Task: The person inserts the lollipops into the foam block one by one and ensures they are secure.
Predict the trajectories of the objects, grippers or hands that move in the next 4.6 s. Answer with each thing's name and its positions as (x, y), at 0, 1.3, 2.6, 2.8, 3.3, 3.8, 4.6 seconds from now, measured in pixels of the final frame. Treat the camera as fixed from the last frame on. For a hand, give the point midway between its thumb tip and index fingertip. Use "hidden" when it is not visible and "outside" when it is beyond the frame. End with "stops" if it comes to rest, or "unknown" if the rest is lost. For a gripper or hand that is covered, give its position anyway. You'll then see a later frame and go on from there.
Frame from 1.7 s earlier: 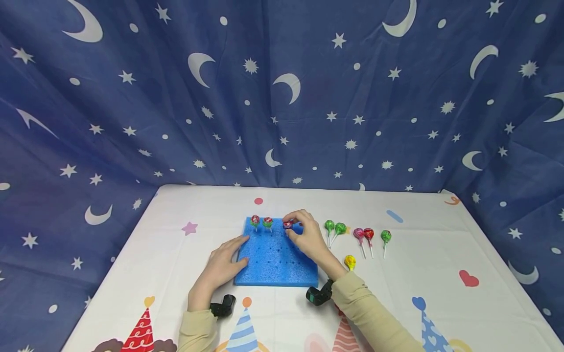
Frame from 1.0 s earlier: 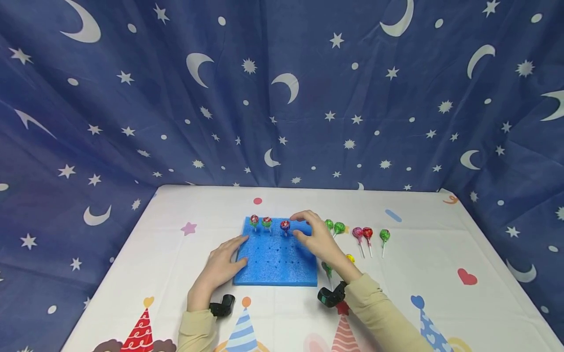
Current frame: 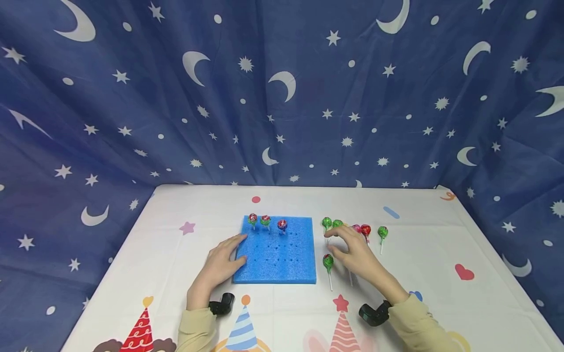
yellow lollipop: hidden (347, 258) (350, 255) (350, 253) (348, 248) (339, 241) (318, 233)
right hand: (326, 242) (343, 256) (346, 255) (346, 254) (345, 249) (335, 243) (313, 234)

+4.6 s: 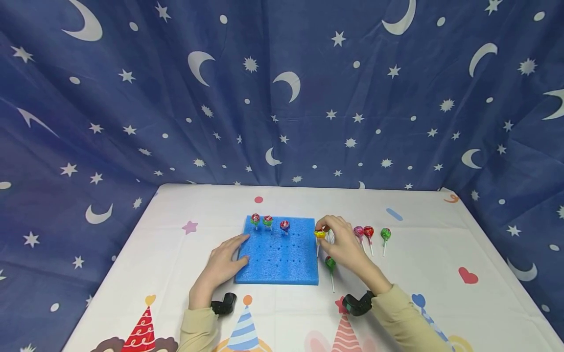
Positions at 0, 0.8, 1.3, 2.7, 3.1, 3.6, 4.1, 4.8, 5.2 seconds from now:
yellow lollipop: (321, 234) (311, 226) (307, 222) (301, 224) (302, 225) stops
right hand: (316, 235) (307, 226) (303, 222) (298, 225) (298, 224) (299, 226) (299, 227) (306, 231) (318, 240)

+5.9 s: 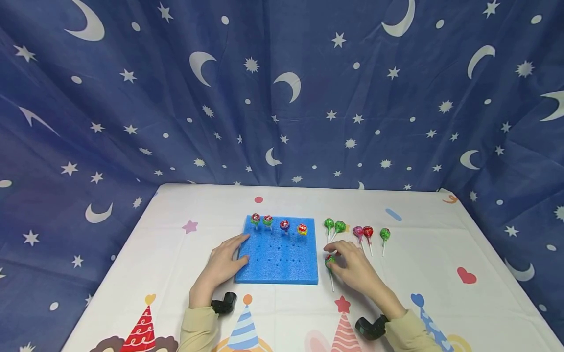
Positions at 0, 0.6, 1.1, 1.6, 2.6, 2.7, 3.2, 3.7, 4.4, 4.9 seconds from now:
green lollipop: (330, 261) (330, 261) (330, 261) (331, 260) (322, 244) (320, 242) (313, 237) (309, 236) (304, 237) (301, 235)
right hand: (326, 257) (324, 261) (324, 263) (326, 262) (318, 244) (316, 243) (310, 238) (305, 239) (302, 239) (299, 236)

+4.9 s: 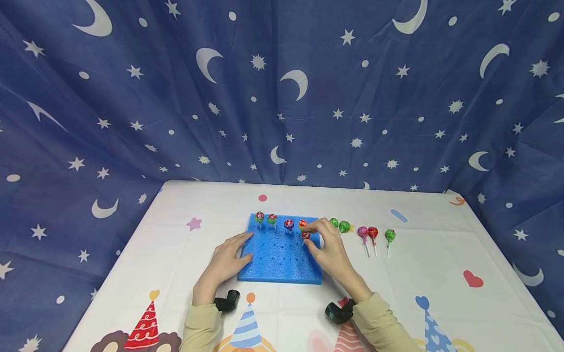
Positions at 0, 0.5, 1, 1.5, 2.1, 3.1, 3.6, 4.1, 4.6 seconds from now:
right hand: (304, 235) (303, 234) (307, 233) (315, 233) (343, 236) (377, 237) (390, 233) stops

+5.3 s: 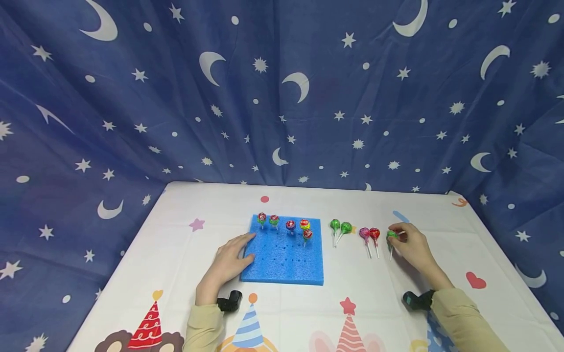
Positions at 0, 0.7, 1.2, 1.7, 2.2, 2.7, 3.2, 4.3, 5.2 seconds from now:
green lollipop: (391, 236) (390, 234) (382, 234) (367, 234) (345, 235) (323, 235) (307, 233) (296, 235) (295, 235)
right hand: (390, 232) (388, 232) (380, 233) (366, 235) (344, 235) (322, 236) (304, 234) (293, 236) (293, 235)

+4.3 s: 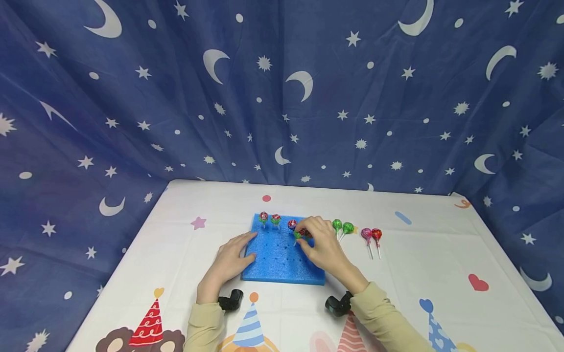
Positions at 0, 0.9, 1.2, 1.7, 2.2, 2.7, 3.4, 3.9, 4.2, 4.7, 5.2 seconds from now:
right hand: (295, 235) (295, 235) (295, 235) (298, 236) (310, 237) (333, 241) (365, 240) (375, 234) stops

